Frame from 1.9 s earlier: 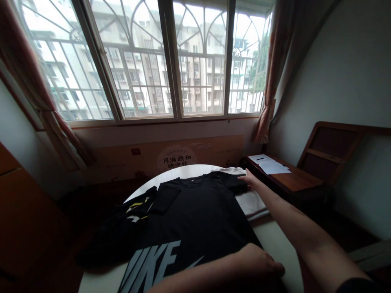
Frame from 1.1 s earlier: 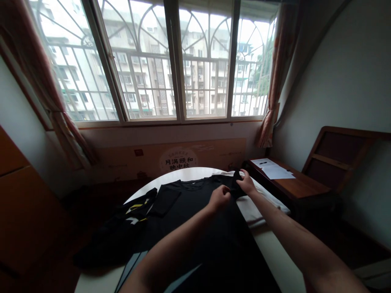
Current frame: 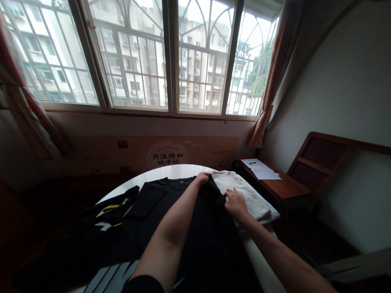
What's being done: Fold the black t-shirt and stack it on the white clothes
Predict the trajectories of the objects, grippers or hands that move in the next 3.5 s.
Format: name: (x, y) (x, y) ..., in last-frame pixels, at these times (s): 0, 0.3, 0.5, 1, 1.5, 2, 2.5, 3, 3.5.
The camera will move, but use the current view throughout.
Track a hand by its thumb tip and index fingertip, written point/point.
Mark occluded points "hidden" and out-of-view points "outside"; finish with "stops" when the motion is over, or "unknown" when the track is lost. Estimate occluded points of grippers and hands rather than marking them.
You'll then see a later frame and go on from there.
black Nike t-shirt: (195, 240) (196, 238) (196, 238) (195, 239) (191, 238) (184, 248) (184, 248) (184, 248) (182, 265)
left hand: (214, 175)/(213, 175) (211, 178)/(211, 176) (209, 183)/(212, 176) (205, 182)/(210, 175) (205, 192)/(202, 183) (192, 220)/(192, 206) (71, 258)/(88, 246) outside unknown
right hand: (226, 202)/(223, 199) (228, 202)/(221, 197) (229, 201)/(220, 192) (227, 203)/(217, 196) (225, 207)/(220, 196) (212, 223)/(209, 210) (218, 251)/(208, 230) outside unknown

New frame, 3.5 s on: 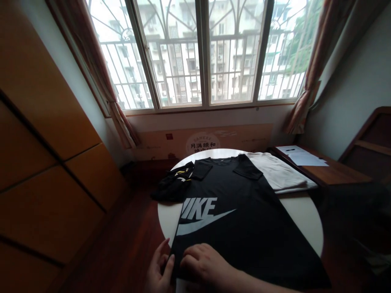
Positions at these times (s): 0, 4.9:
black Nike t-shirt: (226, 212) (230, 202)
left hand: (174, 253)/(169, 239) (237, 165)/(234, 159)

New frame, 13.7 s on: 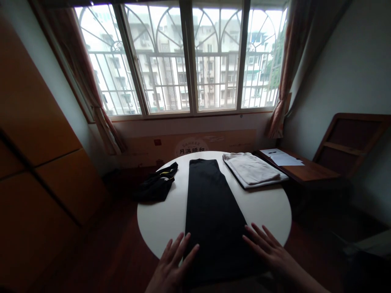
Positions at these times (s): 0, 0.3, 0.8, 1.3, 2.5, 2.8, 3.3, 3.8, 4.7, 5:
black Nike t-shirt: (213, 210) (213, 210) (215, 220) (217, 226) (212, 207) (212, 203) (212, 203) (212, 203) (211, 206) (212, 200)
left hand: (177, 270)/(199, 246) (185, 270)/(203, 256) unknown
right hand: (259, 272)/(243, 239) (256, 265)/(241, 254) outside (263, 238)/(259, 233) (221, 174)/(220, 169) (218, 175)/(215, 168) (208, 189)/(207, 181) (214, 181)/(211, 173) (212, 187)/(212, 180) (217, 188)/(216, 182)

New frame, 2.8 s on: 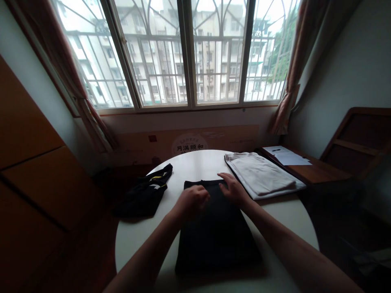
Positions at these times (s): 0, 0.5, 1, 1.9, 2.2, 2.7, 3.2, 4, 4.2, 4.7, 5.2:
black Nike t-shirt: (215, 228) (215, 228) (215, 228) (213, 226) (214, 223) (214, 223) (213, 214) (219, 212) (225, 203) (255, 149) (256, 128)
left hand: (209, 198)/(208, 201) (244, 281)/(260, 268) outside (191, 192)/(189, 183) (192, 196)/(196, 192) (199, 282)/(213, 244) (178, 257)/(195, 247) (190, 235)/(198, 230) (196, 211)/(204, 212) (228, 125)/(228, 129) (246, 111)/(242, 115)
right hand: (221, 185)/(216, 174) (209, 202)/(206, 190) (216, 191)/(212, 181) (214, 199)/(213, 188) (219, 203)/(218, 194) (254, 272)/(228, 241) (259, 252)/(231, 235) (255, 231)/(243, 222) (266, 213)/(255, 209) (286, 120)/(280, 123) (275, 112)/(274, 108)

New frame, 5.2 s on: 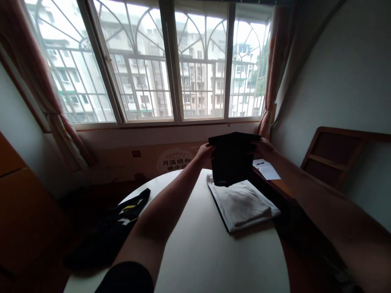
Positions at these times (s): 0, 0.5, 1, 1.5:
black Nike t-shirt: (233, 157) (236, 175) (239, 193) (240, 196)
left hand: (220, 143)/(218, 145) (226, 181)/(228, 180) (239, 222)/(241, 218) (240, 234)/(245, 230)
right hand: (249, 143)/(248, 139) (254, 172)/(254, 172) (266, 197)/(262, 196) (275, 198)/(270, 201)

